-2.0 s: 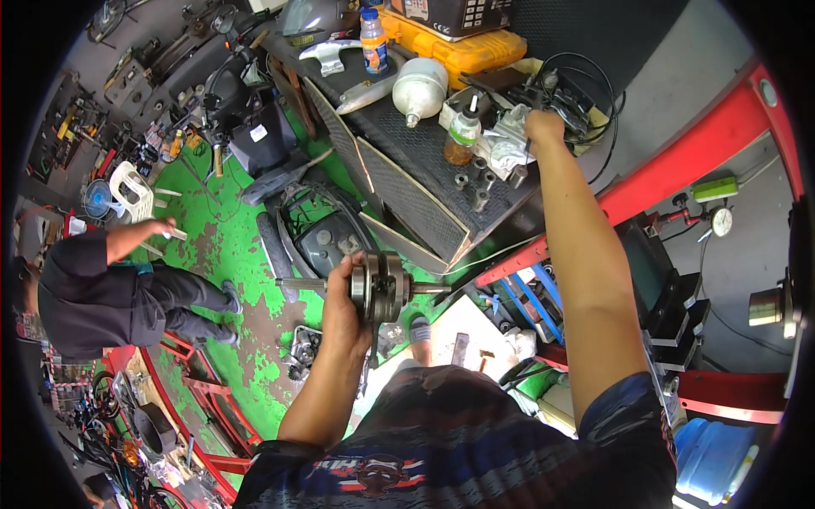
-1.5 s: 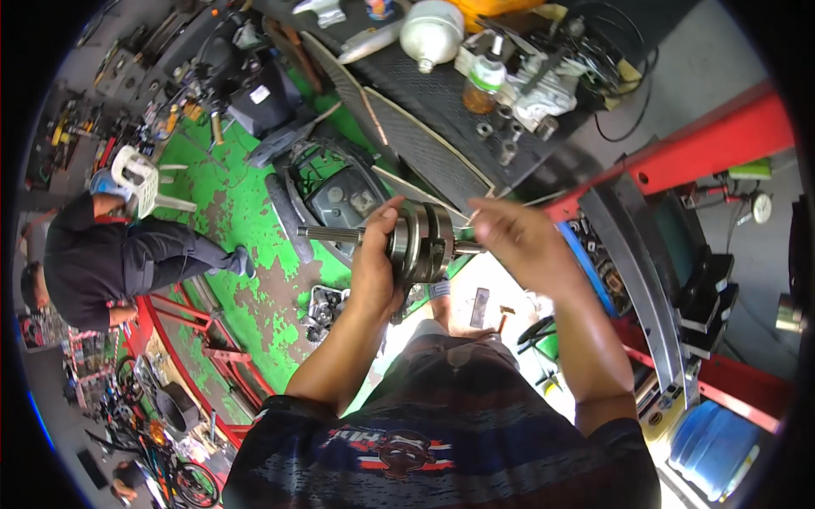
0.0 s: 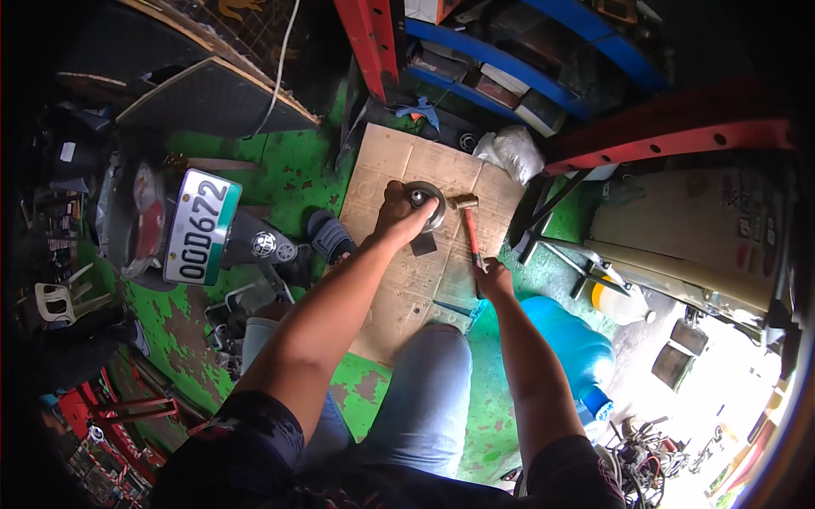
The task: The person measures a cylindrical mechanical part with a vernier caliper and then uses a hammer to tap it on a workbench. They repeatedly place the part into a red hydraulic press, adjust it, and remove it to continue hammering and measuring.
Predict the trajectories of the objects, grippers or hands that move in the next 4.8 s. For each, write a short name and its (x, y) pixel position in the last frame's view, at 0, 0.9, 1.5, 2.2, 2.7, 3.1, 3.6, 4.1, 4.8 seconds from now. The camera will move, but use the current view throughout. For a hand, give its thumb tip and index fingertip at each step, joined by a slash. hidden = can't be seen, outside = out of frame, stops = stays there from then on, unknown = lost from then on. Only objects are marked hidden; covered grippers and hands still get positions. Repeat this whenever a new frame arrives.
steel crankshaft with connecting rod: (424, 205) (438, 194) (431, 196) (431, 197) (440, 206) (440, 209) (440, 203) (431, 197) (429, 192)
brass hammer head: (465, 201) (474, 184) (487, 204) (480, 199) stops
dark rectangular metal plate: (423, 242) (423, 242) (423, 242) (418, 236) (412, 238) (473, 245) (467, 195) (449, 197) (459, 193)
left hand: (434, 202)/(403, 192) (447, 197)/(425, 180) (442, 199)/(421, 185) (441, 200)/(420, 175) (439, 222)/(454, 185) (433, 223)/(445, 189) (437, 215)/(436, 178) (440, 194)/(427, 173) (438, 185)/(420, 170)
right hand: (472, 268)/(484, 261) (474, 225)/(471, 238) (486, 233)/(480, 245) (415, 243)/(437, 225) (409, 251)/(421, 242) (470, 262)/(476, 265) (469, 209)/(466, 207) (448, 210)/(453, 210) (471, 204)/(472, 204)

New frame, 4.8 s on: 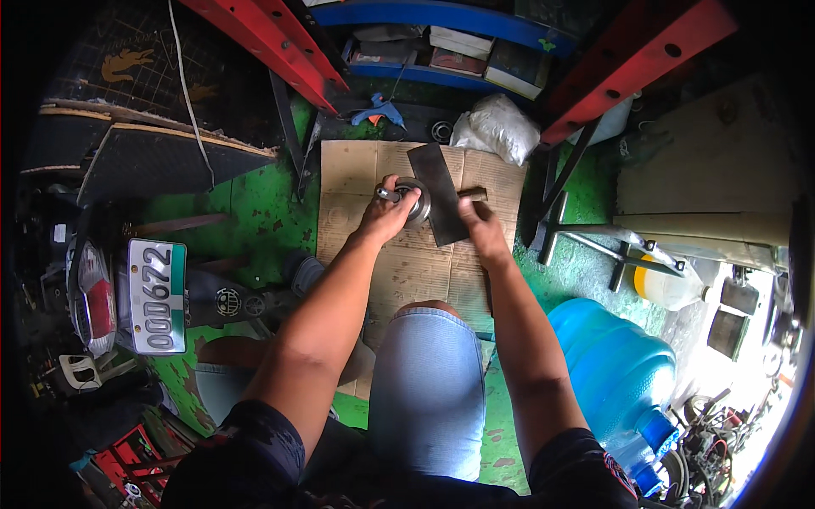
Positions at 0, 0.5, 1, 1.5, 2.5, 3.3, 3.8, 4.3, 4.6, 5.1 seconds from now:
steel crankshaft with connecting rod: (411, 201) (421, 201) (433, 201) (398, 202) hidden hidden hidden hidden hidden hidden
hammer with orange and black handle: (481, 207) (504, 242) (475, 249) (497, 235) stops
brass hammer head: (474, 195) (506, 177) (471, 188) (488, 183) stops
dark rectangular metal plate: (439, 193) (443, 194) (443, 194) (445, 206) hidden (256, 78) stops
left hand: (417, 190)/(396, 177) (426, 193)/(404, 179) (440, 199)/(419, 181) (379, 183)/(388, 191) unknown
right hand: (465, 204)/(469, 204) (501, 239)/(502, 251) (489, 244)/(486, 274) (461, 244)/(482, 224) unknown

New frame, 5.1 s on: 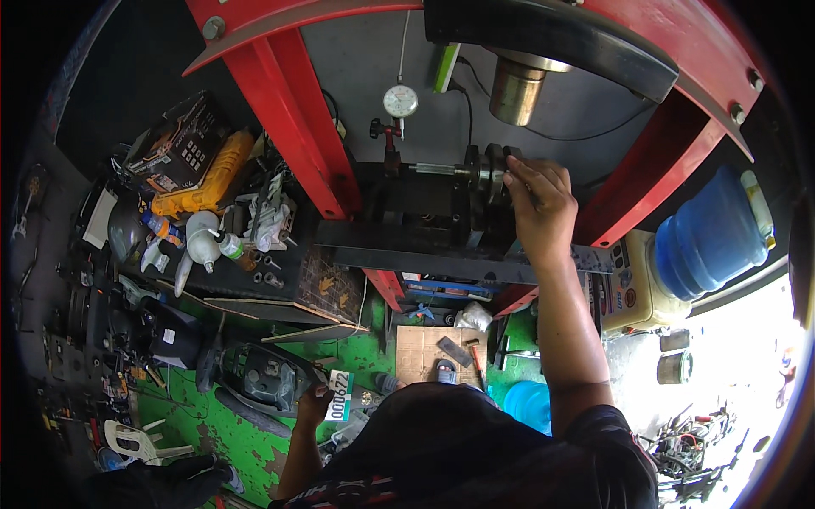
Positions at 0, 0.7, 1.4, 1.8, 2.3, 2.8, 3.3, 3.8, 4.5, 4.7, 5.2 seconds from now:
left hand: (332, 392)/(323, 386) (349, 406)/(339, 399) (343, 395)/(337, 388) (337, 403)/(330, 396) (341, 376)/(336, 367) (415, 186)/(411, 179) (419, 174)/(412, 172) stops
right hand: (513, 177)/(515, 159) (511, 183)/(518, 171) (511, 187)/(519, 176) (513, 183)/(520, 170) (514, 177)/(520, 161) (519, 172)/(526, 158) (514, 175)/(519, 160) (521, 175)/(527, 160) (517, 175)/(520, 163) stops

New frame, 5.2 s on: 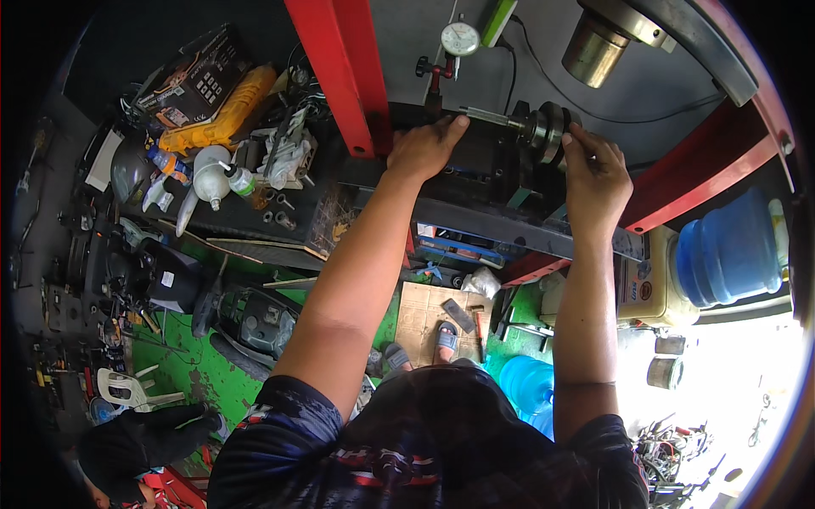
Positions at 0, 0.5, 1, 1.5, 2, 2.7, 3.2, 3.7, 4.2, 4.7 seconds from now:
right hand: (569, 139)/(574, 127) (582, 126)/(590, 116) (580, 125)/(587, 115) (581, 128)/(589, 117) (581, 122)/(588, 113) (571, 125)/(576, 116) (587, 116)/(593, 107) (571, 123)/(576, 115) (580, 115)/(587, 107) (582, 114)/(587, 105)

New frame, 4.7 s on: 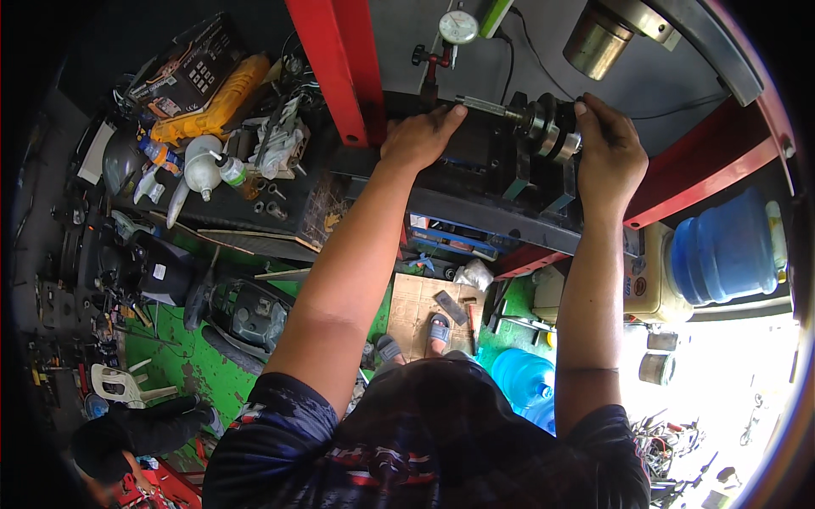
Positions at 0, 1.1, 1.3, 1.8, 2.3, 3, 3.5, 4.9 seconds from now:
steel crankshaft with connecting rod: (551, 127) (649, 267) (545, 406) (442, 366) (433, 329) (438, 319) (435, 321) (429, 317)
hammer with orange and black handle: (471, 326) (471, 326) (471, 326) (471, 326) (472, 326) (458, 325) (452, 319) hidden
brass hammer head: (469, 300) (469, 300) (469, 300) (469, 300) (470, 299) (455, 294) (447, 285) (449, 269)
left hand: (462, 108)/(449, 109) (618, 229)/(586, 189) (520, 337)/(474, 322) (429, 370)/(413, 371) (424, 320)/(417, 324) (431, 297)/(424, 301) (429, 300)/(422, 304) (425, 308)/(417, 312)
right hand: (582, 107)/(589, 98) (694, 213)/(663, 197) (601, 284)/(569, 282) (445, 323)/(431, 333) (471, 334)/(479, 334) (459, 322)/(457, 330) (452, 316)/(451, 321) (442, 276)/(445, 267)

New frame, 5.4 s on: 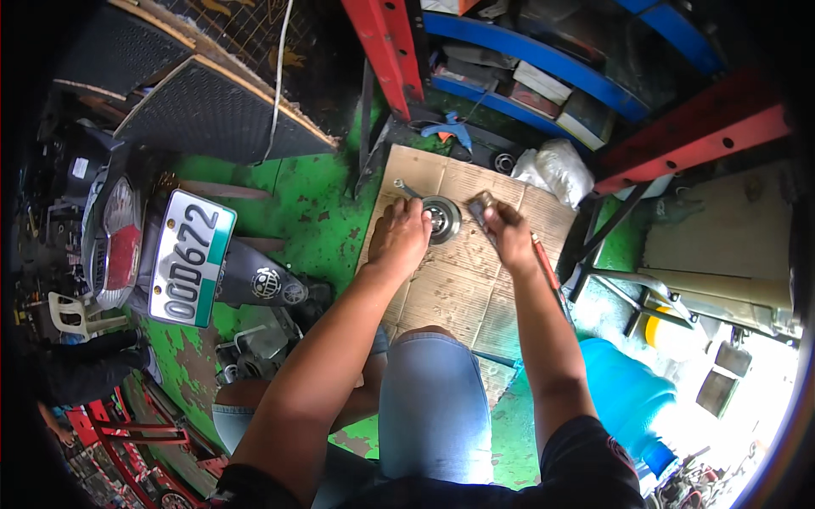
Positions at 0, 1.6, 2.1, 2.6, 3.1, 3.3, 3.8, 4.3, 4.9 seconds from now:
steel crankshaft with connecting rod: (437, 220) (477, 269) (500, 292) stops
hammer with orange and black handle: (548, 270) (548, 270) (548, 270) (544, 272) (520, 257) (530, 261) (528, 257) (551, 280) (618, 266)
brass hammer head: (483, 206) (523, 294) (516, 253) (482, 231) (477, 173) (502, 164) (508, 159) (461, 174) (496, 233)
left hand: (427, 210)/(419, 210) (457, 180)/(438, 192) (513, 221)/(508, 240) (471, 193)/(494, 217) (485, 188)/(488, 160) (509, 185)/(505, 142) (513, 140)/(523, 151) (458, 150)/(466, 170) (499, 212)/(513, 241)
right hand: (488, 209)/(487, 203) (527, 306)/(529, 295) (518, 271)/(524, 256) (551, 303)/(560, 294) (530, 297)/(530, 285) (540, 301)/(539, 286) (536, 302)/(539, 279) (636, 373)/(611, 281) (719, 227)/(698, 238)

